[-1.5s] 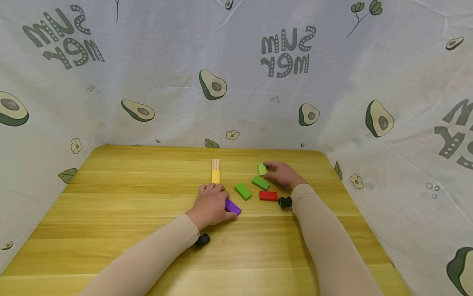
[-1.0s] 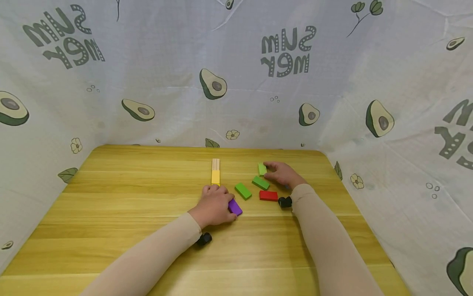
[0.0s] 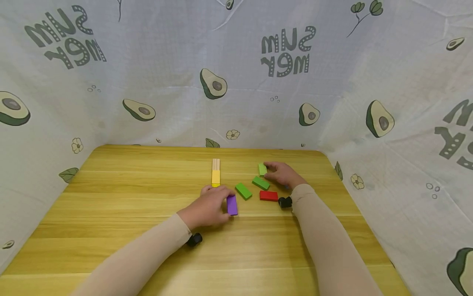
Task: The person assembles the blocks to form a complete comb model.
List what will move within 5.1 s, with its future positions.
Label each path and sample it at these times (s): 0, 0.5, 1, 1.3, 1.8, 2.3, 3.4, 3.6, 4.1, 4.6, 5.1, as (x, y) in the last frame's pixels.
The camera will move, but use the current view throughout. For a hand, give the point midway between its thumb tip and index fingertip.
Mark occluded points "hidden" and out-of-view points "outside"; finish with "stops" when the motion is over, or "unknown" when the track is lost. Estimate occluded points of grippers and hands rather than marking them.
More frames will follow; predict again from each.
purple block: (232, 206) (215, 219) (214, 221) (214, 220) (216, 216) stops
light green block: (262, 169) (262, 169) (262, 169) (262, 169) (262, 169) (262, 169) (262, 169) (261, 168) (261, 167) (263, 167) (247, 179)
left hand: (240, 207) (224, 221) (223, 222) (224, 222) (225, 218) (224, 218) (224, 200) (223, 199) unknown

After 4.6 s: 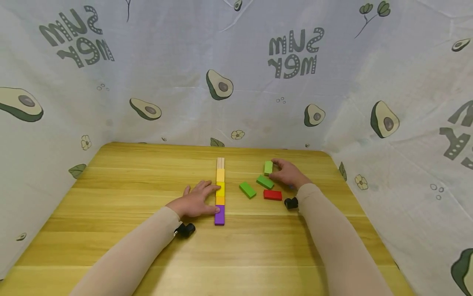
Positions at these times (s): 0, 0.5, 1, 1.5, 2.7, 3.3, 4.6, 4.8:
light green block: (268, 168) (253, 180) (225, 233) (219, 234) stops
right hand: (279, 168) (263, 183) (236, 235) (230, 239) (228, 239) (261, 191) (275, 183) (275, 184)

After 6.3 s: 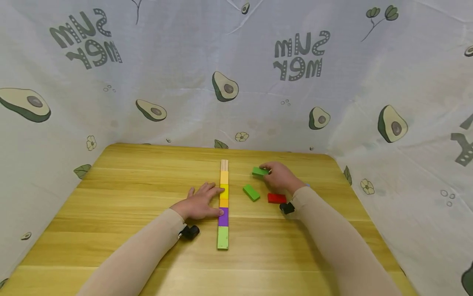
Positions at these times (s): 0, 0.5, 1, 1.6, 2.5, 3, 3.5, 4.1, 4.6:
green block: (260, 173) (252, 165) (244, 163) (239, 162) stops
right hand: (271, 173) (262, 165) (254, 163) (249, 163) stops

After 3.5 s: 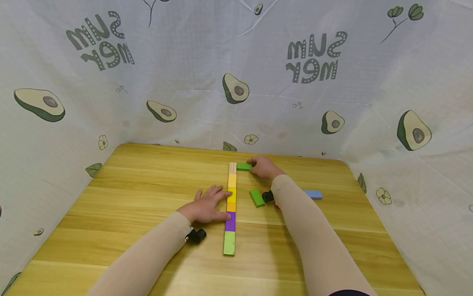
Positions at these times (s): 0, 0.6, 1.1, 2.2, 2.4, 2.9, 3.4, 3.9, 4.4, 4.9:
right hand: (257, 167) (257, 167) (256, 167) (265, 185) (266, 194) (266, 200) (267, 200) (268, 200) (270, 198) (271, 192)

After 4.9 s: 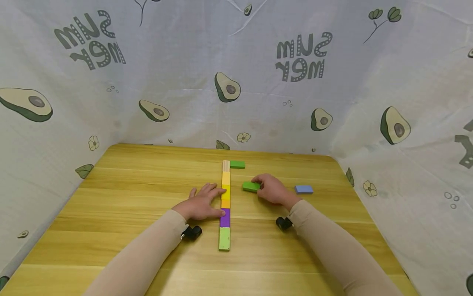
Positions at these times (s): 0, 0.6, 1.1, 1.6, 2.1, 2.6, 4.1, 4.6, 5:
green block: (251, 187) (248, 177) (242, 174) stops
right hand: (264, 188) (260, 179) (254, 175) (251, 175) (250, 175) (250, 175) (251, 175) (260, 177) (271, 184)

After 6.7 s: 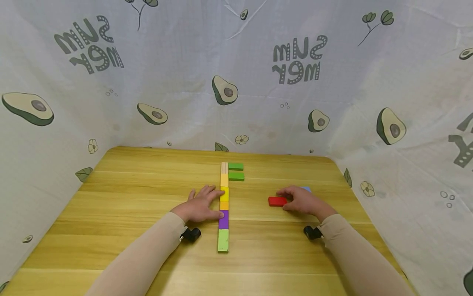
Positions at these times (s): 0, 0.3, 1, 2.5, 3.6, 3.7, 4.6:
red block: (278, 201) (278, 201) (272, 197) (242, 188) (237, 188) stops
right hand: (288, 203) (289, 204) (282, 200) (253, 189) (247, 190) stops

